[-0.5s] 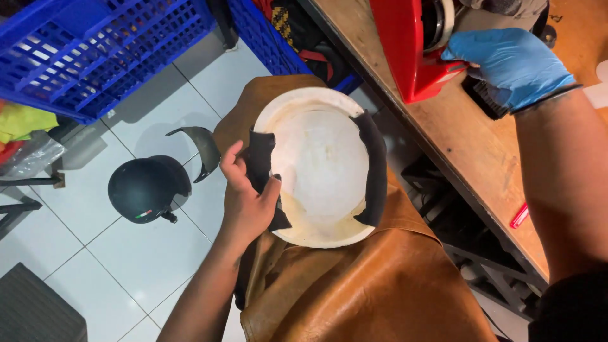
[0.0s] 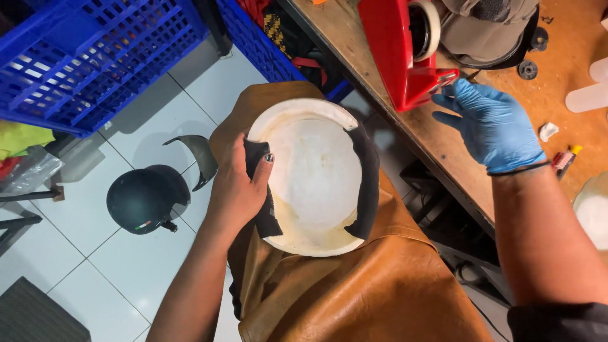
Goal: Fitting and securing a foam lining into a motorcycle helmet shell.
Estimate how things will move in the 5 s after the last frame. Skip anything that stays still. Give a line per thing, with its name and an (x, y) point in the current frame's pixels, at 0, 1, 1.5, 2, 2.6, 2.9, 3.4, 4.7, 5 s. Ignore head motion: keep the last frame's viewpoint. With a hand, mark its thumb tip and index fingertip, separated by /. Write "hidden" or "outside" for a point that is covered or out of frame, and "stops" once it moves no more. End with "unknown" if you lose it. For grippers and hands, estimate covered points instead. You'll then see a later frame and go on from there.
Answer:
white foam helmet liner with black padding: (310, 177) (318, 185) (315, 184) (315, 182) (312, 198) (314, 194) (308, 165) (252, 53) (267, 52)
left hand: (267, 158)/(245, 130) (265, 166)/(247, 134) (260, 171)/(244, 140) (260, 157)/(250, 143) (265, 163)/(256, 145) (276, 158)/(260, 135) (260, 118)/(249, 108) (175, 49)/(141, 20) (211, 60)/outside
right hand: (458, 84)/(444, 86) (263, 164)/(262, 156) (267, 160)/(279, 158) (265, 158)/(298, 162) (299, 176)/(297, 175) (381, 148)/(369, 138) (382, 127)/(371, 99) (377, 83)/(363, 69) (351, 108)/(343, 72)

